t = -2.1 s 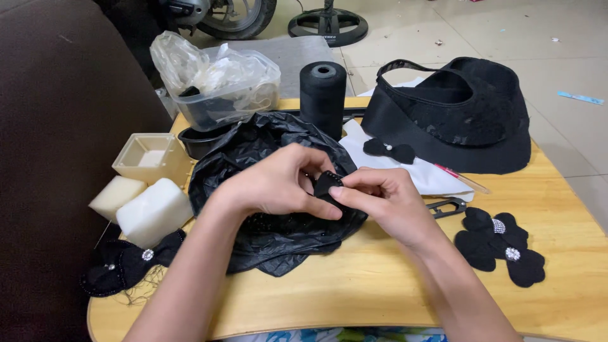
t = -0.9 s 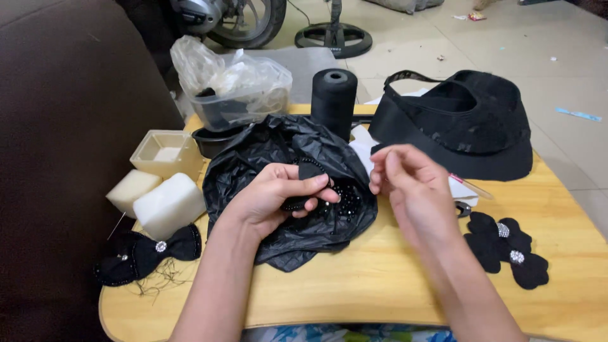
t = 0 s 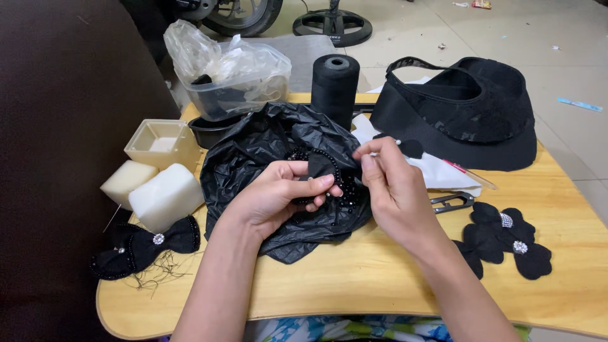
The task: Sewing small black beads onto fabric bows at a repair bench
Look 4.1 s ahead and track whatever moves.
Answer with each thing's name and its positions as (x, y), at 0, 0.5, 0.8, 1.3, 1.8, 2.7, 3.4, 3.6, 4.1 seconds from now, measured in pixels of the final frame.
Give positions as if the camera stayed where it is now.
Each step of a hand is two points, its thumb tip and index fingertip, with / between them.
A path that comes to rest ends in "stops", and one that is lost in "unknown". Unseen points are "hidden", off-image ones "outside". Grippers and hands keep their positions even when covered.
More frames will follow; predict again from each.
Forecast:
black fabric bow with beaded edge: (316, 177) (319, 178) (315, 173) (314, 180) (303, 174) (308, 174) (309, 180) (310, 183) (308, 186)
thin sewing needle: (372, 155) (347, 172) (345, 171) (341, 169) (336, 168) stops
left hand: (335, 180)/(334, 182) (337, 180)/(336, 187) (334, 168)/(335, 180) (332, 177)/(333, 187) (324, 170)/(323, 180) (329, 168)/(330, 182) (331, 173)/(331, 185) (330, 176)/(332, 187) (327, 179)/(330, 190)
right hand: (372, 158)/(355, 157) (358, 159)/(347, 168) (357, 158)/(348, 168) (372, 144)/(363, 148) (348, 166)/(344, 167) stops

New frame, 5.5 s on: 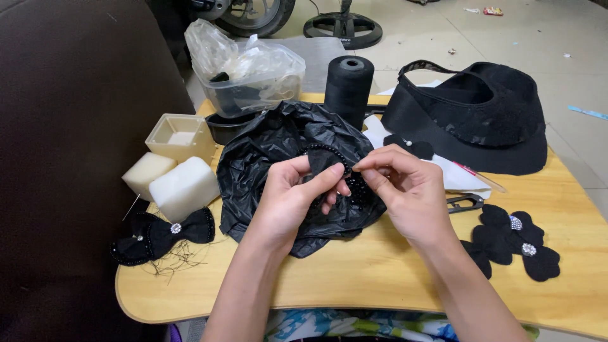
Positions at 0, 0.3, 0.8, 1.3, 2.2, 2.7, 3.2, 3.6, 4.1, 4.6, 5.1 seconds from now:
black fabric bow with beaded edge: (321, 172) (325, 173) (324, 175) (329, 179) (336, 176) (333, 172) (341, 177) (333, 169) (317, 169) stops
left hand: (343, 166)/(342, 180) (347, 169)/(345, 183) (347, 171)/(345, 185) (352, 173)/(350, 183) (356, 169)/(356, 179) (351, 165)/(353, 174) (360, 170)/(362, 179) (361, 167)/(358, 179) (330, 172)/(332, 188) (327, 174)/(330, 192) (334, 172)/(333, 178)
right hand: (361, 166)/(357, 163) (360, 167)/(357, 164) (359, 169)/(355, 165) (360, 170)/(358, 166) (363, 171)/(366, 163) (359, 169)/(361, 163) (365, 169)/(368, 166) (359, 170)/(360, 162) (421, 136)/(416, 138) (430, 134)/(429, 139) (362, 159)/(360, 168)

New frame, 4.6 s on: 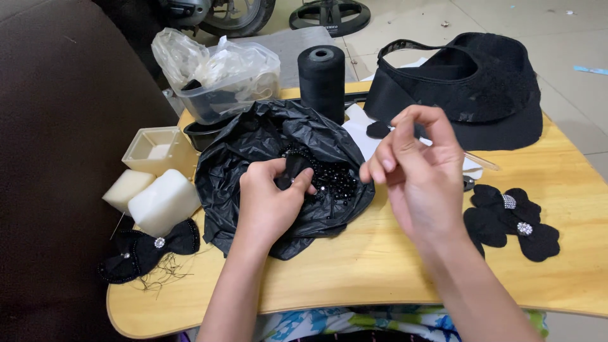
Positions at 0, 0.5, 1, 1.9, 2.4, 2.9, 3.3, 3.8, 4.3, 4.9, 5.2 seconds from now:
black fabric bow with beaded edge: (295, 173) (293, 170) (289, 174) (291, 172) (292, 171) (295, 171) (296, 168) (306, 174) (324, 161) (334, 161) (339, 162)
thin sewing needle: hidden hidden (316, 178) (320, 180) (321, 178) (321, 174) (320, 173) (330, 162) (343, 151) (360, 137) (363, 135)
left hand: (307, 172)/(312, 190) (313, 170)/(314, 176) (306, 169)/(307, 185) (310, 172)/(308, 188) (311, 171)/(309, 187) (314, 169)/(311, 186) (313, 166)/(312, 181) (324, 168)/(312, 196) (336, 167)/(331, 144) (348, 163)/(349, 181) (345, 162)/(343, 184)
right hand: (397, 122)/(398, 127) (336, 154)/(335, 164) (322, 182)/(322, 195) (331, 186)/(329, 196) (332, 184)/(332, 195) (329, 180)/(328, 191) (324, 176)/(326, 185) (328, 171)/(331, 168) (350, 152)/(348, 148) (359, 146)/(356, 146) (362, 145)/(357, 144)

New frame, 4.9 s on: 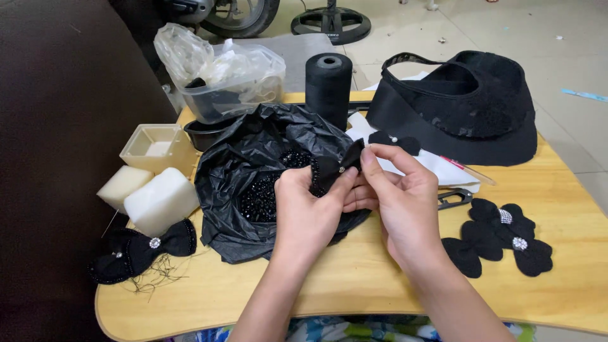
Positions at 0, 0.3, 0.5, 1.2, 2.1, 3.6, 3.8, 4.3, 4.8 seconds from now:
black fabric bow with beaded edge: (338, 168) (343, 169) (344, 165) (300, 175) (314, 192) (331, 134) (321, 154) (323, 134) (324, 133)
thin sewing needle: (365, 145) (368, 143) (367, 144) (411, 162) hidden (357, 131) (362, 131) (358, 132) (346, 146)
left hand: (352, 171)/(353, 189) (349, 170)/(346, 192) (340, 169)/(345, 165) (310, 187)/(315, 194) (325, 212)/(326, 221) (327, 149)/(323, 149) (317, 154)/(322, 149) (333, 148)/(333, 154) (329, 152)/(326, 158)
right hand: (364, 154)/(361, 154) (367, 154)/(361, 152) (369, 153)/(362, 151) (437, 136)/(426, 139) (327, 190)/(331, 192) (367, 138)/(358, 137) (375, 131)/(366, 130) (376, 134)/(365, 131) (358, 148)/(347, 148)

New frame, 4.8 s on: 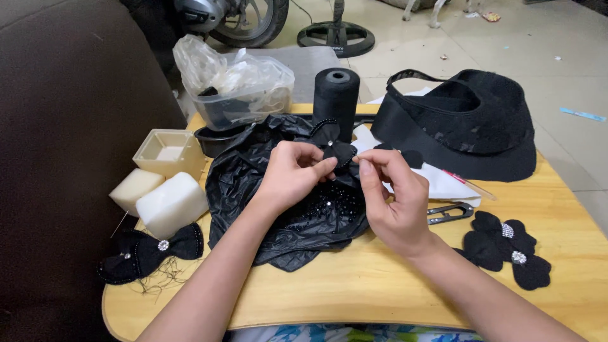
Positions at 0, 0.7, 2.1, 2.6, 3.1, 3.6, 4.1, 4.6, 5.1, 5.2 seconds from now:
black fabric bow with beaded edge: (331, 144) (336, 153) (335, 149) (336, 149) (335, 150) (343, 149) (432, 151) (410, 184) stops
thin sewing needle: (353, 158) (375, 141) (360, 147) (361, 152) (359, 157) hidden hidden hidden hidden hidden
left hand: (335, 163)/(332, 169) (337, 173)/(336, 177) (334, 171)/(333, 172) (333, 170)/(333, 171) (333, 172)/(332, 172) (335, 159)/(334, 154) (394, 169)/(392, 167) (336, 135)/(341, 149) (294, 164)/(294, 172) (295, 175)/(295, 175)
right hand: (365, 161)/(355, 160) (391, 142)/(378, 141) (373, 153)/(363, 152) (372, 155)/(362, 156) (370, 156)/(360, 157) (356, 174)/(344, 172) (375, 170)/(366, 167) (378, 161)/(370, 164) (351, 171)/(344, 174) (342, 180)/(337, 183)

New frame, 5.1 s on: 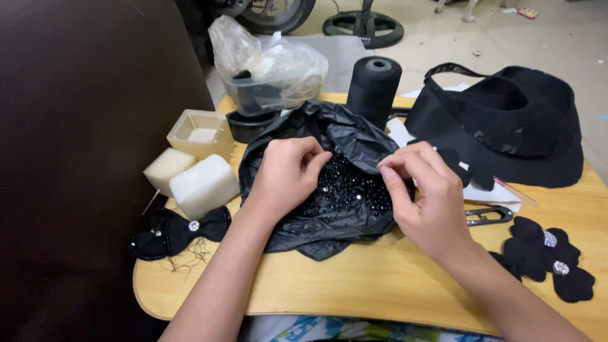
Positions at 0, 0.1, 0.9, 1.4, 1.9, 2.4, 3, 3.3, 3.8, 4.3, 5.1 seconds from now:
left hand: (325, 153)/(324, 161) (325, 165)/(324, 165) (322, 167)/(323, 167) stops
right hand: (388, 164)/(381, 167) (377, 173)/(372, 175) (363, 203)/(355, 205) (366, 200)/(356, 202) (367, 199)/(359, 202) (364, 197)/(356, 201) (364, 195)/(357, 200) (363, 196)/(357, 201) (359, 197)/(353, 198) (350, 193)/(336, 195) (355, 203)/(348, 207)

